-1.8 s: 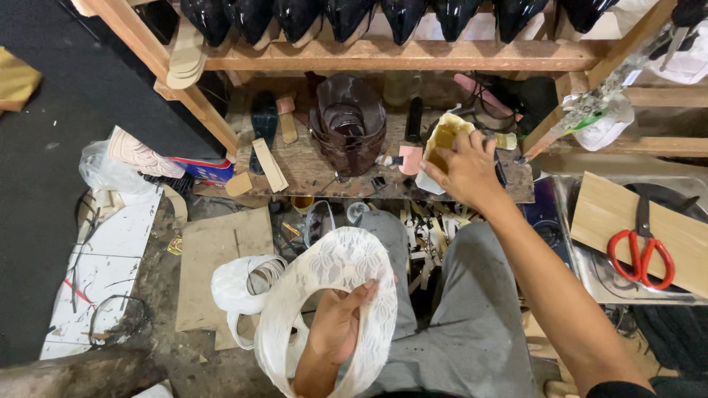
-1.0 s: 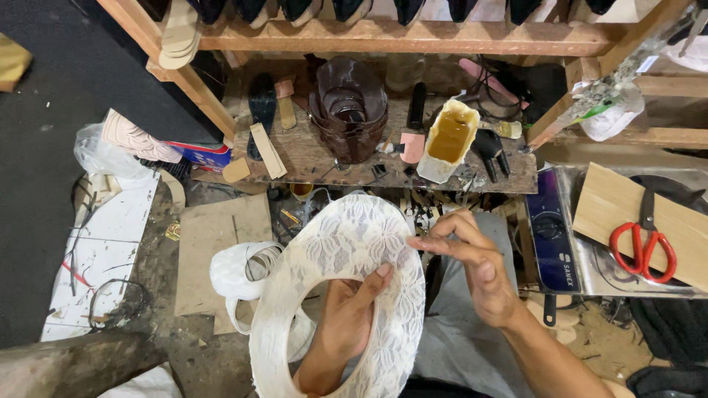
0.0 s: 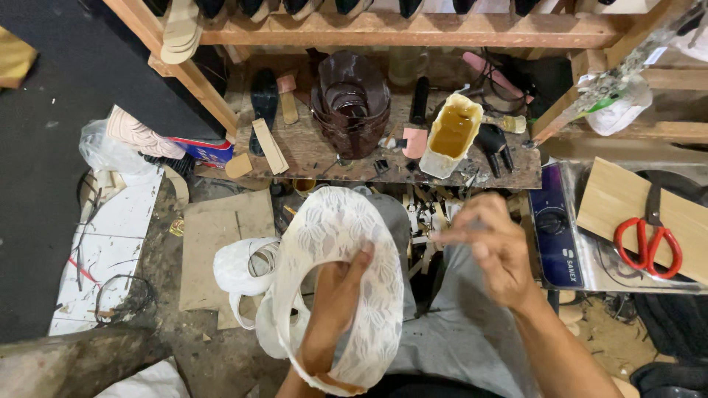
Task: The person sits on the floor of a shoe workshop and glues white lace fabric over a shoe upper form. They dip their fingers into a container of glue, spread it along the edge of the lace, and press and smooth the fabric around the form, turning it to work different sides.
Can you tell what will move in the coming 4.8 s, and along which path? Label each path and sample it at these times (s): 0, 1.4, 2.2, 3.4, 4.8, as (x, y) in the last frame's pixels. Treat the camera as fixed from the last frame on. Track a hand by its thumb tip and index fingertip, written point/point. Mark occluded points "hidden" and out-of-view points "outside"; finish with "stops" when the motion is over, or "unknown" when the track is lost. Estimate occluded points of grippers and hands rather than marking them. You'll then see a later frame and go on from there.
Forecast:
white lace shoe upper with tan strap: (341, 282) (343, 274) (342, 275) (342, 268) (332, 265)
left hand: (365, 255)/(374, 263) (392, 262)/(385, 275) (387, 262)/(371, 281) (387, 263)/(392, 259) (370, 270)/(374, 245)
right hand: (476, 247)/(439, 236) (485, 270)/(421, 242) (467, 303)/(418, 257) (477, 279)/(427, 241) (442, 170)/(454, 169)

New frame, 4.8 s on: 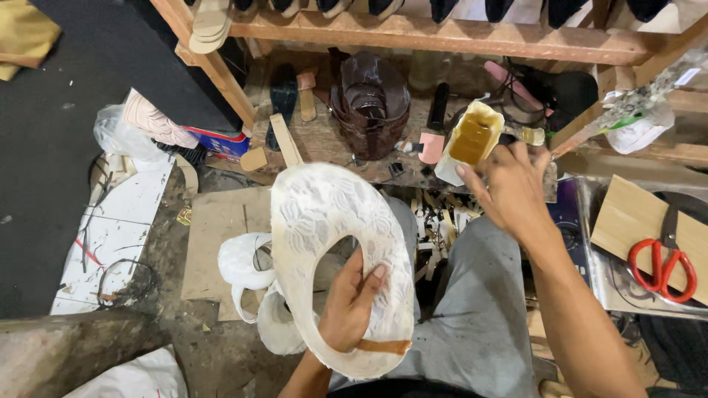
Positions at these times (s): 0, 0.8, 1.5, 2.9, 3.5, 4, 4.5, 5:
white lace shoe upper with tan strap: (343, 263) (352, 270) (363, 266) outside (703, 121) (702, 127) stops
left hand: (381, 271)/(386, 246) (393, 264)/(388, 241) (384, 260)/(372, 235) (381, 255)/(372, 222) (381, 234)/(370, 204) (381, 236)/(365, 210) (343, 256)/(341, 248) (292, 245)/(287, 232)
right hand: (458, 176)/(470, 176) (483, 309)/(429, 261) (467, 327)/(428, 271) outside (679, 131)/outside (502, 241)/(556, 222) (503, 246)/(534, 216) (503, 241)/(526, 211)

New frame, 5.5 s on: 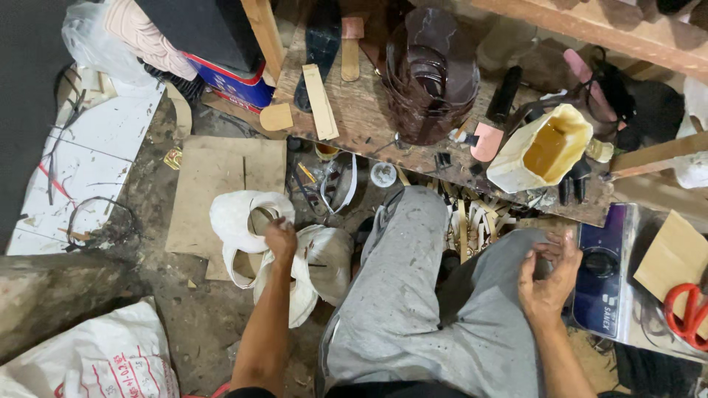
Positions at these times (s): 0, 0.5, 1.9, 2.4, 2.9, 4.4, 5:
white lace shoe upper with tan strap: (246, 223) (300, 207) (354, 235) (400, 244) (406, 267) (364, 220) (412, 294)
left hand: (291, 208)/(283, 202) (291, 260)/(297, 246) (388, 257)/(393, 237) (415, 271)/(415, 247) (424, 272)/(420, 244) (430, 286)/(413, 236) (409, 255)/(413, 246)
right hand: (533, 252)/(568, 228) (520, 244)/(569, 219) (531, 159)/(540, 147) (586, 333)/(501, 254) (581, 354)/(497, 273) (542, 187)/(539, 169) (562, 261)/(509, 239)

